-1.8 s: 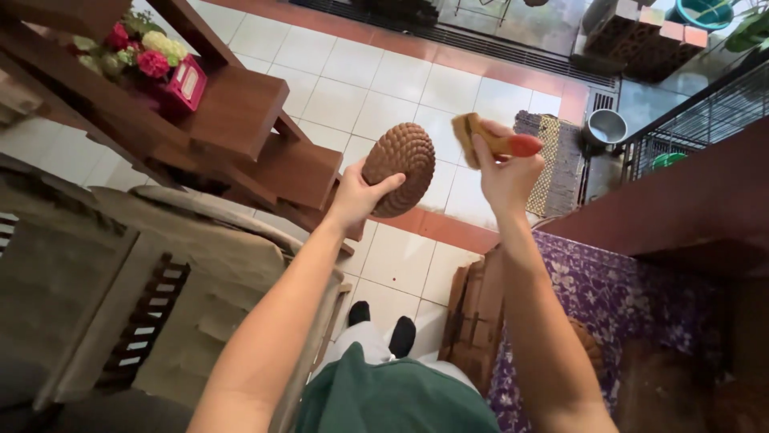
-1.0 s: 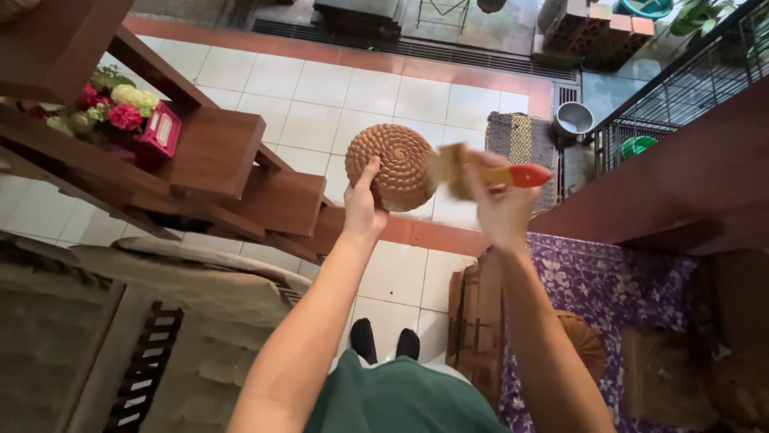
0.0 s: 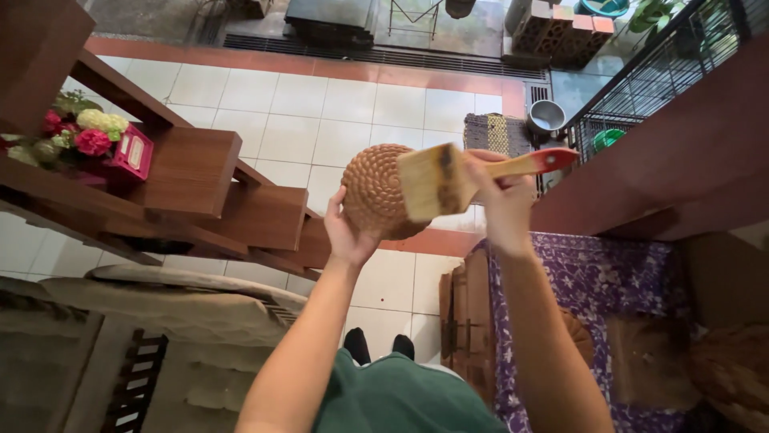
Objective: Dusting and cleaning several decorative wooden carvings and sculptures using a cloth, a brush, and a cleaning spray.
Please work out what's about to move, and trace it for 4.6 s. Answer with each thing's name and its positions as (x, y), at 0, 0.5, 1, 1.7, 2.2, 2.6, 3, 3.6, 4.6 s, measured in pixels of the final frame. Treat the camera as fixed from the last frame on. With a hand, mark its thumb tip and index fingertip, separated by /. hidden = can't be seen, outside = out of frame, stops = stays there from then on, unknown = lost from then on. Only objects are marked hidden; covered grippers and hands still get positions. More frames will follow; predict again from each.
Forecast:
round carved wooden piece: (384, 191) (383, 195) (367, 191) (372, 202) (372, 209) (375, 199) (381, 208) (404, 223) (437, 198)
yellow paintbrush with red tip: (475, 173) (456, 183) (445, 194) (434, 213) (452, 186) (440, 203) (476, 166) (443, 169) (509, 194)
left hand: (339, 186)/(371, 172) (323, 195)/(382, 171) (331, 180)/(370, 164) (346, 188)/(380, 184) (325, 204)/(369, 181) (333, 193)/(377, 176) (333, 203)/(378, 183) (368, 197)/(405, 183) (426, 179)/(395, 150)
right hand: (467, 168)/(464, 159) (462, 168)/(452, 164) (425, 192)/(428, 178) (415, 223)/(412, 205) (433, 186)/(436, 177) (425, 198)/(428, 184) (458, 158)/(463, 147) (427, 159)/(429, 150) (484, 181)/(466, 178)

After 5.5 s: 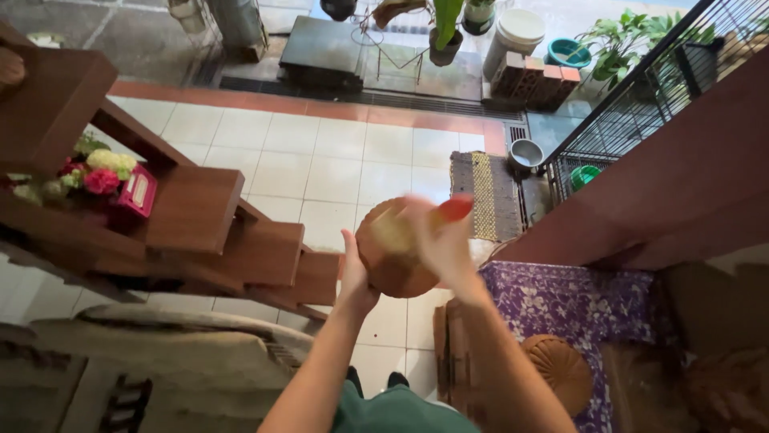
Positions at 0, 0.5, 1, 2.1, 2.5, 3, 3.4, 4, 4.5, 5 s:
round carved wooden piece: (399, 248) (391, 235) (402, 233) (402, 231) (390, 227) (411, 238) (424, 257) (415, 257) (410, 240) (371, 273)
yellow paintbrush with red tip: (421, 221) (458, 227) (493, 226) (497, 240) (493, 237) (521, 207) (491, 208) (499, 221) (479, 258) (480, 258)
left hand: (345, 231)/(382, 222) (334, 224)/(371, 213) (377, 224)/(373, 205) (369, 231)/(375, 219) (364, 237)/(380, 226) (378, 241)/(392, 231) (412, 255)/(409, 222) (396, 250)/(391, 229) (346, 236)/(373, 220) (333, 259)/(386, 245)
right hand: (409, 211)/(403, 208) (449, 218)/(441, 228) (473, 216)/(462, 236) (519, 214)/(498, 237) (523, 230)/(495, 238) (545, 189)/(513, 204) (486, 181)/(471, 207) (482, 199)/(475, 226) (453, 235)/(466, 250) (471, 224)/(466, 259)

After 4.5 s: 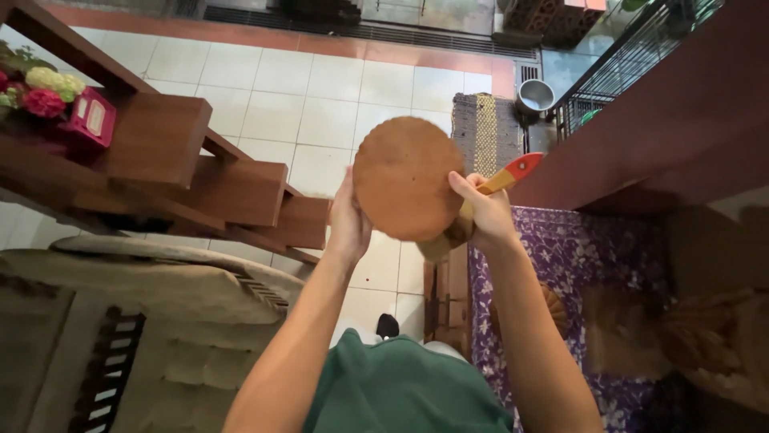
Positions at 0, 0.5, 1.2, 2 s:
round carved wooden piece: (408, 178) (365, 211) (363, 227) (365, 250)
yellow paintbrush with red tip: (481, 198) (481, 195) (447, 216) (450, 224)
left hand: (340, 171)/(370, 156) (324, 195)/(381, 182) (320, 212)/(362, 209) (361, 258)/(349, 231)
right hand: (454, 173)/(467, 189) (475, 158)/(466, 197) (461, 177)/(444, 214) (450, 195)/(431, 215)

